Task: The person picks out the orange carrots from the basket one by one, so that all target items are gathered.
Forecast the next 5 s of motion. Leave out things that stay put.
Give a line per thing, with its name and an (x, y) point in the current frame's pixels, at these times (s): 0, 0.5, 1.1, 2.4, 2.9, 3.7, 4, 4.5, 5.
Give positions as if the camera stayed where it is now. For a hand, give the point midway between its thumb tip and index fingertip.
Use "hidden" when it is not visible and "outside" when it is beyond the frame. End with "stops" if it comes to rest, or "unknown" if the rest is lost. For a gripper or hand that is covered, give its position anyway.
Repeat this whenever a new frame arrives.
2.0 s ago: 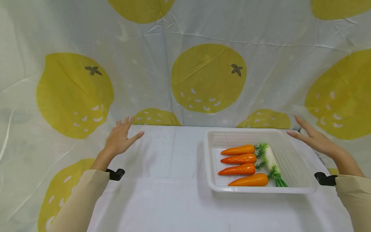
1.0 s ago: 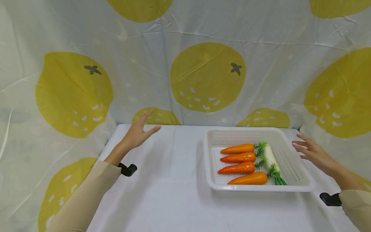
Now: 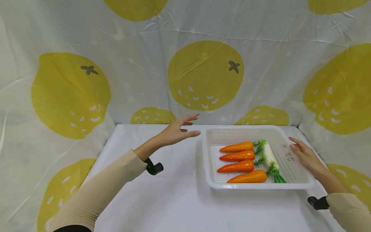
orange toy carrot: (250, 177) (250, 177) (250, 177) (250, 177) (252, 178) (253, 179) (253, 179) (254, 172) (250, 154)
left hand: (196, 123) (223, 131) (247, 144) (253, 170) (253, 175) (254, 179) (255, 178) (256, 170) (251, 154)

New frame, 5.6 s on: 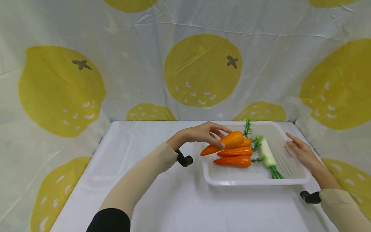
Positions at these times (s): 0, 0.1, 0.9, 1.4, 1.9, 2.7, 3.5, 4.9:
orange toy carrot: (225, 142) (218, 141) (179, 144) (166, 142) (163, 141) (165, 141) stops
left hand: (225, 141) (217, 139) (178, 143) (165, 141) (162, 140) (164, 140) (167, 134) (222, 119)

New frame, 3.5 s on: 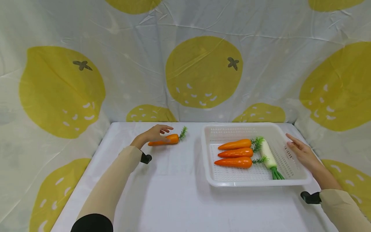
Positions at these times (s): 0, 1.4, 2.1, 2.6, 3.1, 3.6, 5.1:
orange toy carrot: (237, 144) (237, 144) (237, 144) (237, 144) (237, 144) (240, 144) (241, 134)
left hand: (168, 135) (224, 120) (237, 128) (238, 136) (239, 139) (239, 144) (239, 134)

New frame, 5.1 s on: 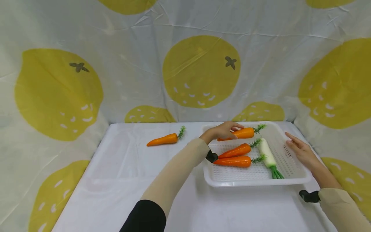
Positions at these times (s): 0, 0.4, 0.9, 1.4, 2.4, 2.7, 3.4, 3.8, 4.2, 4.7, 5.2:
orange toy carrot: (239, 134) (234, 128) (213, 127) (189, 137) (161, 149) (160, 151) (162, 153) stops
left hand: (238, 134) (232, 127) (211, 126) (186, 136) (158, 149) (156, 151) (159, 152) (160, 152) (160, 152) (162, 147) (174, 135)

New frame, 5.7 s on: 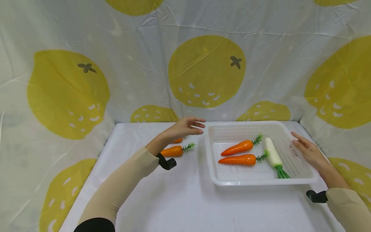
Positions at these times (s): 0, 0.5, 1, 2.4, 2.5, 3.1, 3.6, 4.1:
red-orange toy carrot: (239, 148) (239, 148) (239, 148) (239, 148) (239, 148) (241, 148) (241, 146) (243, 141)
left hand: (201, 127) (221, 124) (236, 126) (244, 143) (243, 143) (243, 147) (243, 144) (245, 139)

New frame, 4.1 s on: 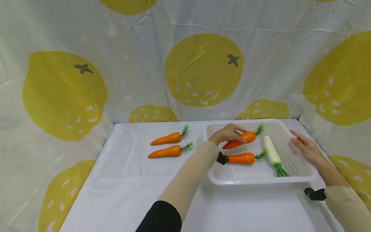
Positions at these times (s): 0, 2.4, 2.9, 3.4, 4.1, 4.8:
red-orange toy carrot: (242, 140) (165, 163) (164, 171) (164, 172) (165, 168) (162, 167)
left hand: (244, 138) (169, 162) (166, 170) (167, 170) (167, 167) (170, 156)

